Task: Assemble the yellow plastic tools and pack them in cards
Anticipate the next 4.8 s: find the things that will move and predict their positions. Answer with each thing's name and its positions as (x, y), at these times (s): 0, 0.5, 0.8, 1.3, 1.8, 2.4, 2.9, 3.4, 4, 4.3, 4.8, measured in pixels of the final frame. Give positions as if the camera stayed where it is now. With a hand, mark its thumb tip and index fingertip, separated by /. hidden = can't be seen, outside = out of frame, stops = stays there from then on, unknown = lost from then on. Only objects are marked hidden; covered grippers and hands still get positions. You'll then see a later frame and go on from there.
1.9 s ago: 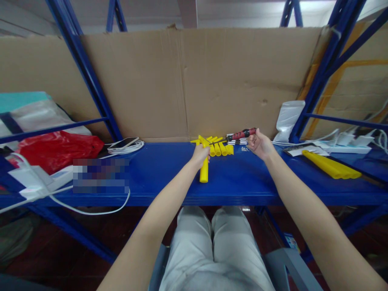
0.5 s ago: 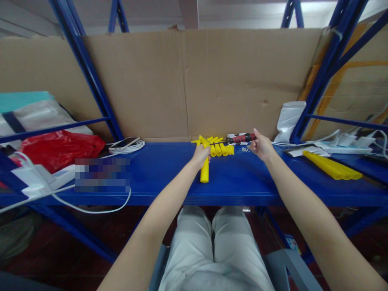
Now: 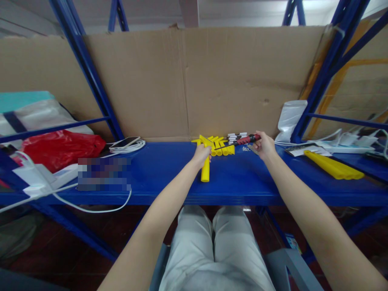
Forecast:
red and black screwdriver: (241, 141) (235, 148) (226, 153) (224, 157) stops
yellow plastic scraper: (206, 162) (206, 161) (206, 161) (206, 161) (206, 162) (207, 162) (209, 160) (211, 161) stops
left hand: (211, 150)/(211, 147) (211, 149)/(211, 147) (212, 149)/(212, 146) (212, 149)/(212, 146) (211, 149)/(213, 146) (212, 149)/(213, 147) (214, 150)/(211, 138) (218, 157)/(222, 145) (222, 159)/(228, 147) (222, 158)/(228, 147) (218, 158)/(227, 145)
right hand: (253, 129)/(257, 135) (242, 136)/(249, 141) (233, 150)/(237, 150) (233, 154)/(237, 155) (252, 149)/(251, 146) (247, 151)/(241, 149) (245, 152)/(242, 153) (234, 149)/(234, 151) (227, 148)/(231, 150) stops

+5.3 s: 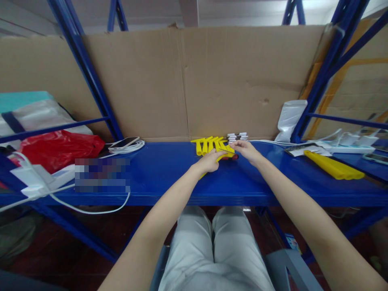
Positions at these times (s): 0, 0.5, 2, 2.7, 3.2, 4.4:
left hand: (215, 162)/(227, 153) (219, 158)/(227, 145) (225, 157)/(219, 139) (223, 156)/(222, 141) (225, 159)/(226, 145) (216, 149)/(212, 137)
right hand: (229, 145)/(231, 147) (249, 147)/(245, 143) (245, 153)/(244, 152) (248, 154)/(243, 152) (228, 144)/(233, 142) (229, 153)/(232, 153)

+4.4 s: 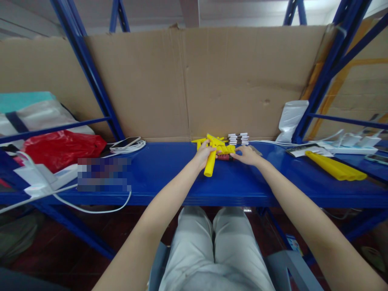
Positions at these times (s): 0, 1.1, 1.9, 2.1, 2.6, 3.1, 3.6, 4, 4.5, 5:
red and black screwdriver: (224, 157) (251, 136) (250, 136) (249, 135) (249, 134) (245, 135) (243, 136) (242, 133) (241, 137) (239, 134)
left hand: (217, 149)/(213, 137) (219, 150)/(214, 142) (221, 153)/(219, 145) (221, 153)/(219, 144) (219, 150)/(219, 142) (217, 150)/(213, 140) (215, 151)/(211, 140) stops
right hand: (230, 154)/(233, 153) (270, 122)/(267, 131) (269, 124)/(265, 132) (268, 124)/(264, 130) (267, 124)/(263, 129) (260, 126)/(260, 129) (257, 127)/(258, 128) (259, 122)/(255, 130) (257, 125)/(256, 134) (255, 124)/(257, 134)

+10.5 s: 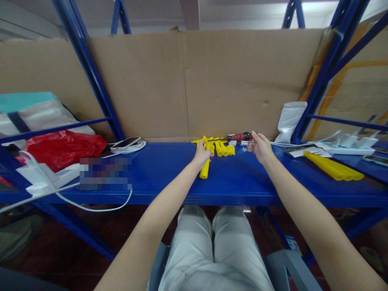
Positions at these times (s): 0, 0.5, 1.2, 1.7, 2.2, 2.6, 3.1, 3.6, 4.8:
red and black screwdriver: (239, 137) (239, 140) (240, 137) (239, 135) (240, 136) (241, 136) (248, 144) (242, 146) (229, 156)
right hand: (248, 129)/(255, 137) (247, 130)/(253, 137) (255, 124)/(249, 131) (251, 126)/(251, 135) (253, 125)/(255, 137) (254, 125)/(256, 136) (260, 125)/(261, 138) (251, 129)/(256, 140) (237, 152)/(240, 150)

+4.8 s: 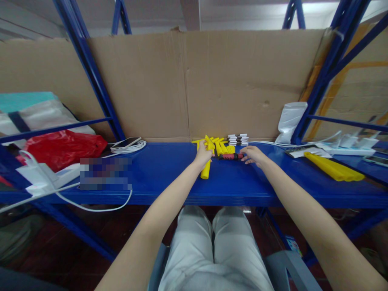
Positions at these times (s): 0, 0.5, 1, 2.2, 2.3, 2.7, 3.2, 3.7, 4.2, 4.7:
left hand: (212, 150)/(208, 139) (212, 153)/(209, 138) (209, 152)/(210, 139) (211, 152)/(216, 146) (213, 152)/(218, 148) (214, 152)/(220, 151) (216, 153)/(221, 152) (219, 155)/(223, 154) (218, 156)/(223, 155) (218, 154)/(222, 147)
right hand: (237, 152)/(240, 151) (237, 151)/(237, 153) (237, 151)/(237, 153) (235, 152)/(236, 155) (236, 151)/(236, 154) (247, 135)/(245, 137) (244, 140)/(245, 129) (243, 142)/(242, 133) (244, 139)/(242, 141) (241, 132)/(239, 133)

